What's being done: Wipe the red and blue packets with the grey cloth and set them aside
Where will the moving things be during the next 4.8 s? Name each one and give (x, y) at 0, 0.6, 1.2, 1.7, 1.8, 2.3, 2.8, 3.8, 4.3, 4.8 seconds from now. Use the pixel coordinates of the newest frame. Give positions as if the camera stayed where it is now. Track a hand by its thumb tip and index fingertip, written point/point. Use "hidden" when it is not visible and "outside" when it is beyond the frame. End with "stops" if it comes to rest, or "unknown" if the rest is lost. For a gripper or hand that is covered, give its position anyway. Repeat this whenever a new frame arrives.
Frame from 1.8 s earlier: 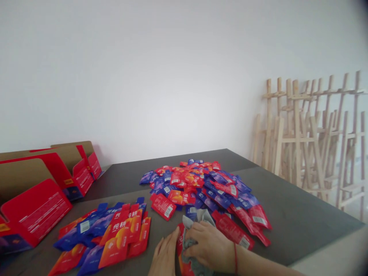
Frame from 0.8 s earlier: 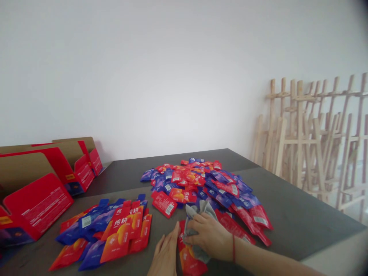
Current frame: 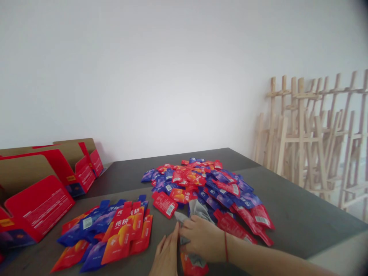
grey cloth: (194, 226) (196, 223) (195, 220) (198, 235) (203, 231) (203, 212) (196, 232) (203, 237) (194, 233) (193, 229)
red packet: (191, 257) (191, 256) (192, 256) (186, 250) (190, 250) (191, 250) (182, 251) (186, 251) (181, 246) (191, 268)
left hand: outside/(180, 223) outside/(180, 225) outside/(178, 224) (182, 269)/(178, 225) (182, 269)/(179, 225) (182, 268)/(177, 225) (182, 275)/(181, 230) outside/(181, 226) outside/(181, 229) outside/(183, 226)
right hand: (184, 254)/(182, 252) (188, 247)/(185, 245) (184, 243)/(182, 242) (199, 275)/(195, 273) (199, 259)/(193, 257) (190, 236)/(187, 231) (190, 275)/(191, 271) outside outside/(189, 274) (188, 269)/(184, 265)

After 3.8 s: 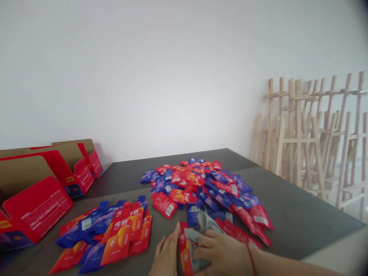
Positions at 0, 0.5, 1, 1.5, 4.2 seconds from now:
grey cloth: (202, 238) (194, 233) (193, 230) (208, 228) (204, 214)
red packet: (186, 251) (181, 247) (190, 269) (193, 250) hidden
right hand: outside outside/(189, 274) (188, 269)/(184, 265) (203, 250)/(195, 246) (196, 226)/(188, 223)

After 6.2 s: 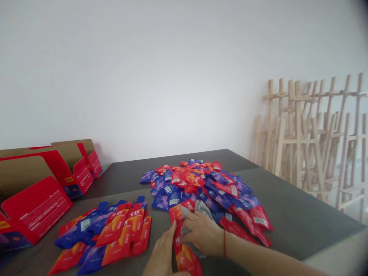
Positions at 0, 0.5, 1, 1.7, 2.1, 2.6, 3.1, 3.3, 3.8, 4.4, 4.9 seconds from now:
grey cloth: (198, 222) (198, 213) (187, 232) (198, 223) (199, 235) (205, 233) (201, 233) (207, 227) (209, 221) (201, 225) (204, 231)
red packet: (186, 255) (187, 255) (189, 272) (186, 256) (184, 253) (186, 253) (185, 253) (188, 255) (178, 228) (175, 254) (185, 251)
left hand: outside/(176, 222) outside/(179, 225) outside/(178, 223) outside/(178, 225) outside/(179, 225) outside/(180, 225) outside/(179, 227) outside/(188, 233) (178, 257)/(187, 238) outside/(179, 247) (183, 275)/(177, 225)
right hand: (188, 247)/(182, 243) (181, 232)/(182, 230) outside/(183, 274) (190, 249)/(182, 243) (195, 275)/(190, 272) (206, 269)/(198, 266) (199, 265)/(190, 262) (201, 246)/(193, 244) (199, 231)/(191, 230) (192, 231)/(185, 231) (195, 250)/(190, 249)

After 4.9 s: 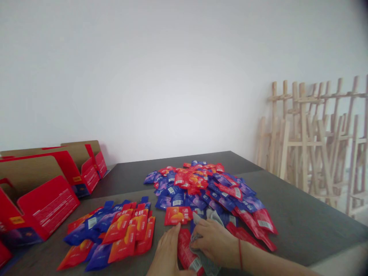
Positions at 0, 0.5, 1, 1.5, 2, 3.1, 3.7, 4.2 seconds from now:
grey cloth: (207, 233) (204, 223) (201, 234) (199, 242) (203, 231) (208, 218) (209, 219) (206, 220)
red packet: (188, 252) (191, 257) (189, 256) (185, 251) (190, 255) (127, 214) (118, 219) (118, 219)
left hand: outside/(180, 226) outside/(182, 219) outside/(180, 222) outside/(180, 221) outside/(181, 224) (114, 222)/(130, 207) (168, 220)/(174, 209) (176, 239)/(173, 221)
right hand: (198, 251)/(193, 250) (190, 241)/(188, 236) (194, 258)/(188, 254) outside (196, 248)/(188, 246) (200, 223)/(192, 221) (201, 223)/(193, 222) (199, 229)/(187, 222)

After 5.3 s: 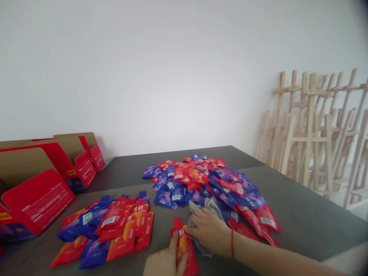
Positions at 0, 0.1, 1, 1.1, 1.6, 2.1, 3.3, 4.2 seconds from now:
grey cloth: (205, 220) (206, 220) (211, 223) (203, 224) (196, 218) (197, 228) (192, 224) (190, 217)
red packet: (184, 247) (184, 247) (184, 246) (184, 246) (183, 248) (182, 248) (177, 230) (181, 235)
left hand: (176, 254)/(175, 235) (176, 254)/(175, 235) (183, 255)/(175, 231) (183, 256)/(175, 230) outside/(173, 231) outside/(174, 231) (188, 251)/(172, 220) (181, 255)/(174, 215)
right hand: (191, 238)/(186, 231) (191, 237)/(186, 230) (200, 221)/(194, 222) (191, 226)/(185, 225) (182, 227)/(182, 223) (185, 242)/(184, 239) (180, 230)/(177, 228) (180, 234)/(176, 234)

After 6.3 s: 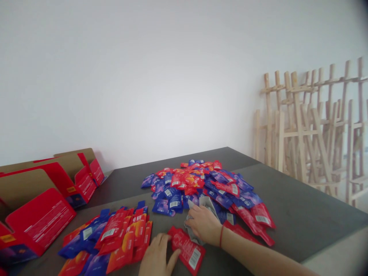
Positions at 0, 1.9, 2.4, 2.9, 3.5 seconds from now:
grey cloth: (201, 215) (198, 238) (198, 219) (200, 239) (203, 220)
red packet: (187, 249) hidden hidden (181, 250) (166, 230)
right hand: (190, 228)/(188, 227) (196, 268)/(187, 263) (186, 242)/(181, 233) outside/(188, 272) (195, 230)/(189, 227)

